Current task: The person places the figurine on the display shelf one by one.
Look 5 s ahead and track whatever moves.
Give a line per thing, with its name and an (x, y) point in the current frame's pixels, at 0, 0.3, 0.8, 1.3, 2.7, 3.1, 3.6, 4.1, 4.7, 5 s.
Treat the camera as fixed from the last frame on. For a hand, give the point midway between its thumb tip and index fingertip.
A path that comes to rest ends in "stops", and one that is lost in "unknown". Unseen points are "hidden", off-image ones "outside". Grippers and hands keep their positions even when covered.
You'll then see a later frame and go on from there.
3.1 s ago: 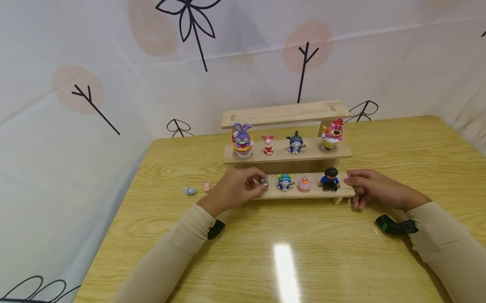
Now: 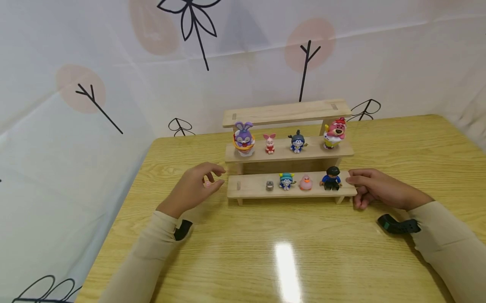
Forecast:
tiny pink figurine: (209, 186) (209, 186) (208, 184) (207, 184) (219, 180) (237, 179) (254, 181) (258, 183) stops
left hand: (231, 178) (219, 176) (218, 182) (218, 186) (228, 183) (246, 182) (263, 185) (266, 185) (267, 185) (263, 183)

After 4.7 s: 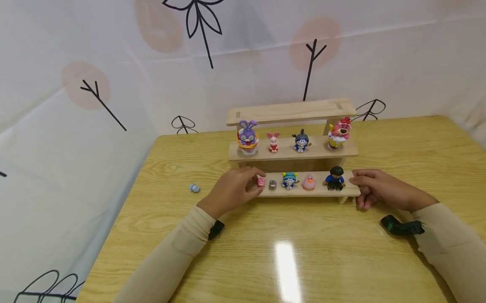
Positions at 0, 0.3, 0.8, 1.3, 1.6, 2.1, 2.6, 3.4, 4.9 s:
tiny light blue figurine: (194, 188) (194, 188) (194, 188) (194, 188) (194, 188) (194, 188) (195, 186) (197, 184) (216, 177)
left hand: (270, 184) (266, 182) (247, 176) (222, 169) (211, 168) (205, 179) (202, 189) (207, 187) (227, 179)

